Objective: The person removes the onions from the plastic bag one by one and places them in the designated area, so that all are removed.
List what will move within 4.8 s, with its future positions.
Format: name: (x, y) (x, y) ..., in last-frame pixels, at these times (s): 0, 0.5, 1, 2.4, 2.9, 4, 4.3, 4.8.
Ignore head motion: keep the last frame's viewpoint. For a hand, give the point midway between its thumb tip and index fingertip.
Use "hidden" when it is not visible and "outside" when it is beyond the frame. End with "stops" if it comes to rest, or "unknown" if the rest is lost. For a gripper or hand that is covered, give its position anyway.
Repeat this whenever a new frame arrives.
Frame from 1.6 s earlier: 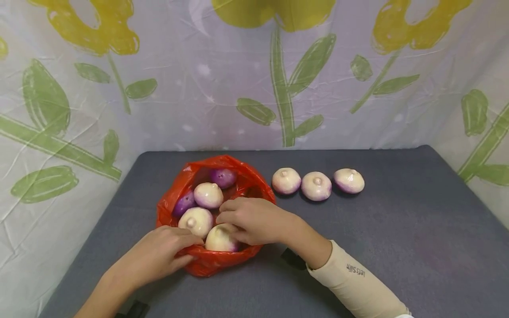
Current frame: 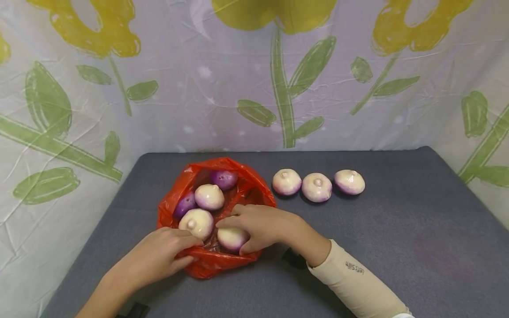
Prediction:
purple and white onion: (234, 237) (242, 226) (243, 223) (290, 203) (297, 204) (296, 217) (295, 220) (295, 222)
right hand: (226, 240) (232, 230) (233, 226) (281, 210) (289, 208) (277, 211) (278, 209) (282, 208)

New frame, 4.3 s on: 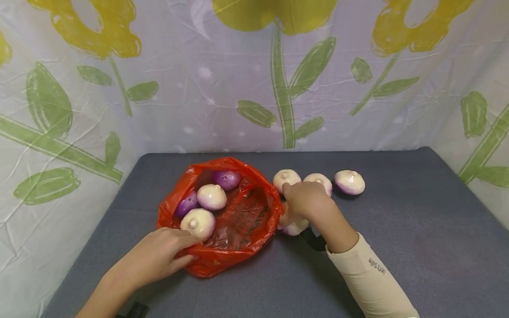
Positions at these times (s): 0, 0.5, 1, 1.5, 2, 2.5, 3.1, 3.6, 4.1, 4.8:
purple and white onion: (197, 224) (197, 224) (197, 224) (197, 224) (197, 224) (212, 231) (225, 242) (228, 241) (234, 237) (248, 231)
purple and white onion: (212, 196) (212, 196) (212, 196) (212, 196) (212, 196) (218, 198) (221, 201) stops
right hand: (278, 209) (282, 208) (282, 193) (244, 192) (195, 231) (206, 235) (214, 244) (219, 242) (224, 239) (236, 231)

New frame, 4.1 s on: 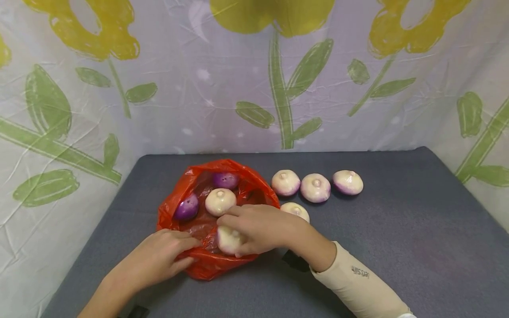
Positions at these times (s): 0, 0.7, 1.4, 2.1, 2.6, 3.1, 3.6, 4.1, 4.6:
purple and white onion: (233, 238) (247, 231) (266, 218) (308, 228) (321, 228) (327, 223) stops
right hand: (223, 239) (235, 231) (258, 222) (298, 232) (310, 232) (316, 225) (316, 219) (308, 213) (266, 203)

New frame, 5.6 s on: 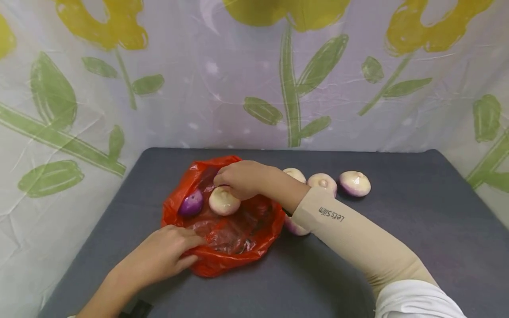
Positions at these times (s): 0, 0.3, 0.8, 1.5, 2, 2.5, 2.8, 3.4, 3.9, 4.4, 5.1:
purple and white onion: hidden hidden (228, 188) (232, 208) (235, 224) (235, 225) (235, 226) (237, 227) (237, 226) (244, 228) (275, 234)
purple and white onion: (224, 201) (224, 201) (217, 211) (203, 224) stops
right hand: (218, 192) (216, 190) (224, 187) (221, 216) (224, 225) (224, 229) (223, 228) (229, 232) (233, 231) (236, 232) (264, 237)

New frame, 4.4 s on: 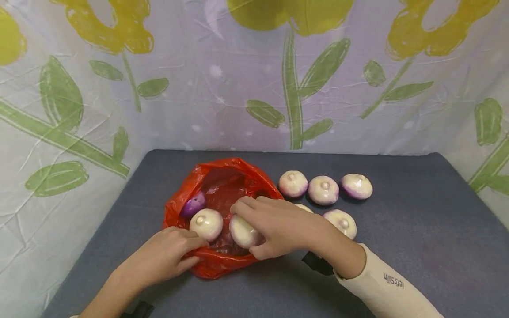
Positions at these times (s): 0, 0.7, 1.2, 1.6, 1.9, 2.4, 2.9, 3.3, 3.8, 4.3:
purple and white onion: (247, 229) (278, 234) (310, 228) (335, 230) (350, 224) (370, 214) stops
right hand: (239, 233) (266, 237) (297, 232) (321, 232) (338, 226) (357, 215) (359, 216) (361, 215) (348, 207) (261, 208)

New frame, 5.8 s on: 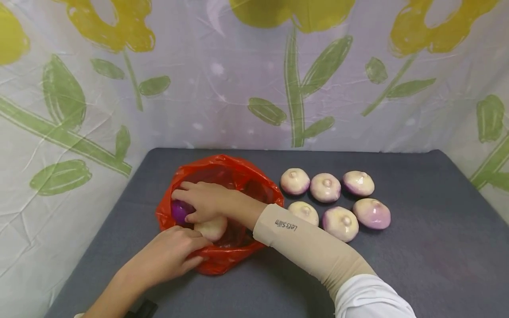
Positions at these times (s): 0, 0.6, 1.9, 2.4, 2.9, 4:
purple and white onion: (183, 210) (204, 208) (225, 207) (222, 206) (222, 208) (258, 212)
purple and white onion: (211, 226) (226, 230) (238, 234) stops
right hand: (175, 212) (191, 212) (215, 209) (211, 208) (211, 208) (245, 215)

